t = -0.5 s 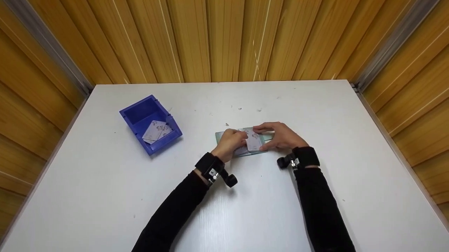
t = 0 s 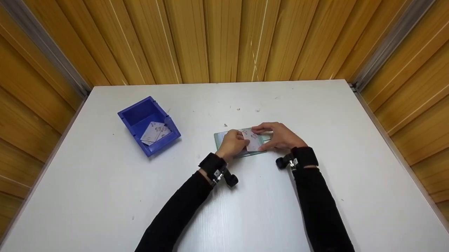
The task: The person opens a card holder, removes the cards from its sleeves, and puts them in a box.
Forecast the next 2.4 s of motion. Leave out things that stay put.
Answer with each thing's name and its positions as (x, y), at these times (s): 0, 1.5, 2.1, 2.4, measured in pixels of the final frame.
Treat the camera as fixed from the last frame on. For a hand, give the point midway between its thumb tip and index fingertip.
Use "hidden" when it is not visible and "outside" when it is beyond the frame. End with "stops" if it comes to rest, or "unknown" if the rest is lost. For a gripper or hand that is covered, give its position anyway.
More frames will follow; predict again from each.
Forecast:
white card with floral pattern: (251, 139) (237, 138) (223, 122) hidden
left hand: (251, 141) (234, 140) (218, 123) unknown

